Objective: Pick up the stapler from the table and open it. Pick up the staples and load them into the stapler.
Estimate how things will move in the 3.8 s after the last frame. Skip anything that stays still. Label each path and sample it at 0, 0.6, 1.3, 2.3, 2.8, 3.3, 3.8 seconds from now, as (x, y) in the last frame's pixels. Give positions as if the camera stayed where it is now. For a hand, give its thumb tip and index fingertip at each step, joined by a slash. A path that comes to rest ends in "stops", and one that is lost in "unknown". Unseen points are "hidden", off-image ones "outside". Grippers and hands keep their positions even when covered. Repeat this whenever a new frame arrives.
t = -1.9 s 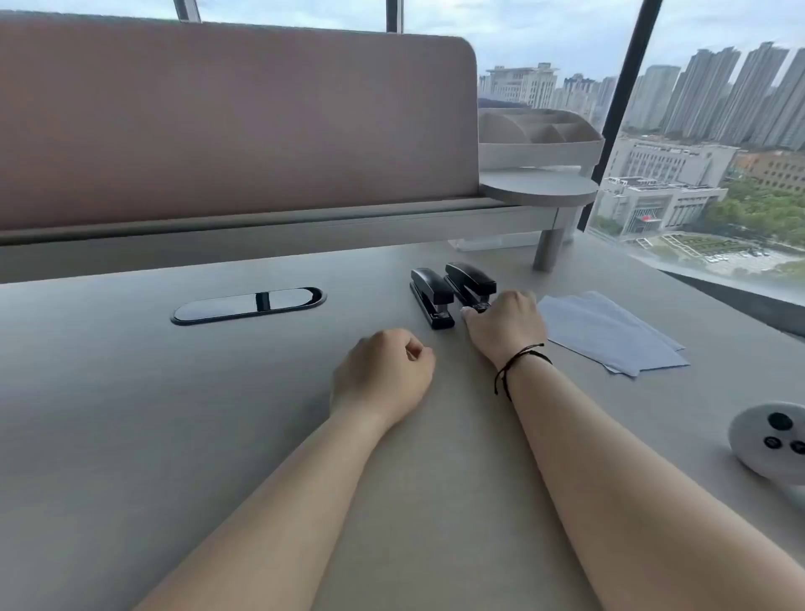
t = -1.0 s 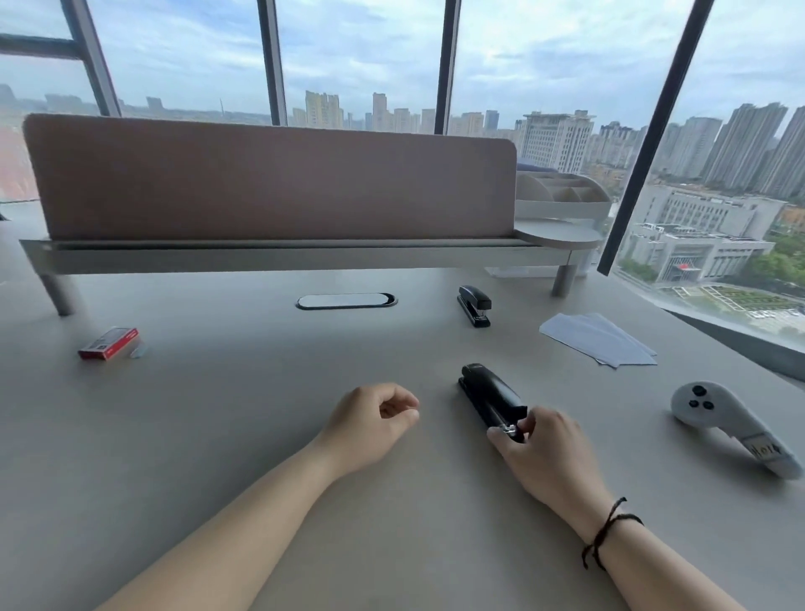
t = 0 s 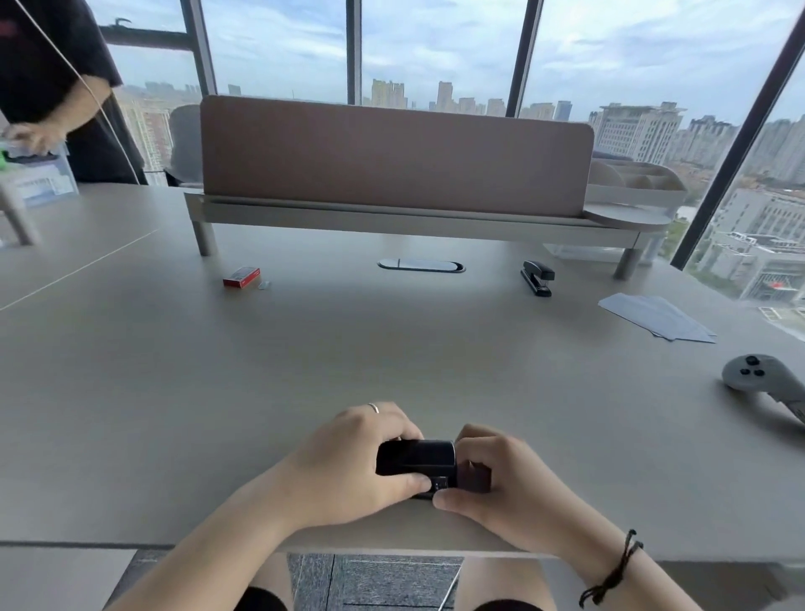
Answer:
black stapler: (418, 466) (407, 467) (359, 473) (359, 498) stops
strip of silver staples: (264, 285) (264, 285) (264, 285) (264, 285) (264, 285) (268, 282) (288, 286)
left hand: (430, 477)/(428, 451) (431, 453)/(427, 430) (270, 488)/(269, 453) (254, 314)/(257, 318) (243, 295)/(245, 293) (240, 293)/(242, 290) (294, 298)/(277, 273)
right hand: (436, 499)/(471, 494) (434, 497)/(456, 489) (433, 496)/(445, 482) (340, 342)/(345, 333) (259, 292)/(277, 278) (262, 283)/(269, 284) (285, 280)/(285, 298)

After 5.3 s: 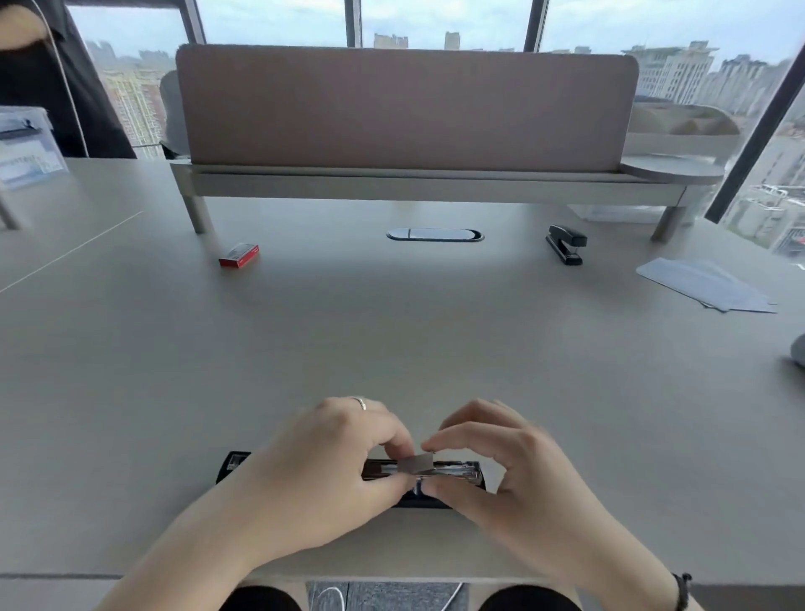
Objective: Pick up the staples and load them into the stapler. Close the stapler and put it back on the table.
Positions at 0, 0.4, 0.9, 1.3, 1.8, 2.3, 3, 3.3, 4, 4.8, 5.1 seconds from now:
black stapler: (384, 481) (384, 481) (380, 494) (381, 497) (390, 501) (381, 487) (374, 483) (374, 477) (419, 477) stops
strip of silver staples: (415, 464) (413, 464) (413, 469) (433, 469) (464, 471) (457, 470) (457, 471) (457, 470) hidden hidden hidden
left hand: (424, 475)/(417, 461) (416, 477)/(412, 463) (399, 489)/(396, 477) (400, 491)/(424, 472) (411, 495)/(453, 477) (348, 503)/(357, 451) (293, 515)/(302, 465) (301, 489)/(320, 420) (429, 488)/(440, 446) (428, 497)/(429, 459) (425, 494)/(428, 458)
right hand: (426, 482)/(418, 453) (421, 477)/(417, 464) (420, 491)/(414, 467) (422, 499)/(419, 448) (419, 501)/(420, 432) (432, 501)/(439, 480) (460, 503)/(470, 489) (459, 505)/(472, 494) (456, 498)/(451, 472) (470, 493)/(468, 466) (468, 488)/(466, 459)

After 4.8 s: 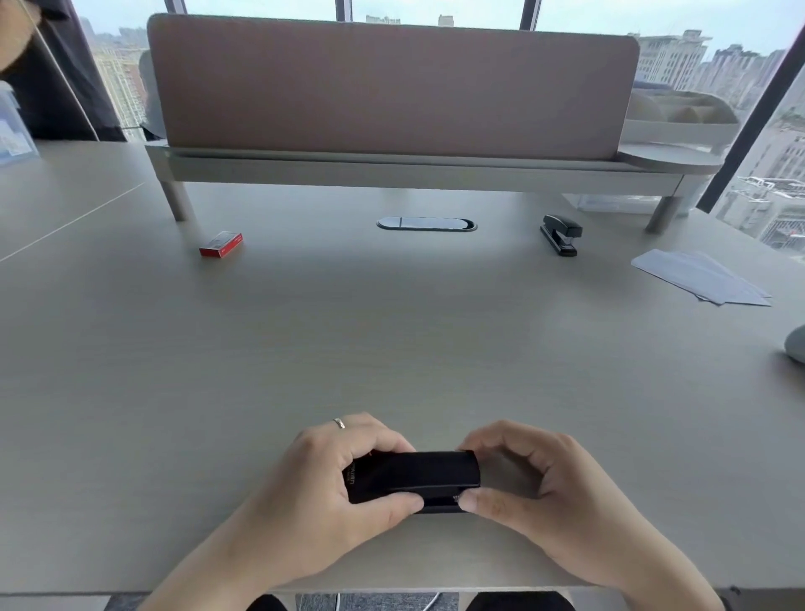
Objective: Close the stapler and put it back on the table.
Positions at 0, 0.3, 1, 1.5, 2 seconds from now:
black stapler: (413, 479) (410, 475) (417, 465) (436, 439) (507, 337)
left hand: (418, 503)/(418, 463) (414, 500)/(417, 462) (398, 496)/(411, 417) (427, 501)/(433, 386) (494, 371)/(504, 325)
right hand: (461, 498)/(459, 470) (459, 493)/(457, 463) (454, 533)/(440, 470) (458, 508)/(450, 458) (524, 379)/(524, 347)

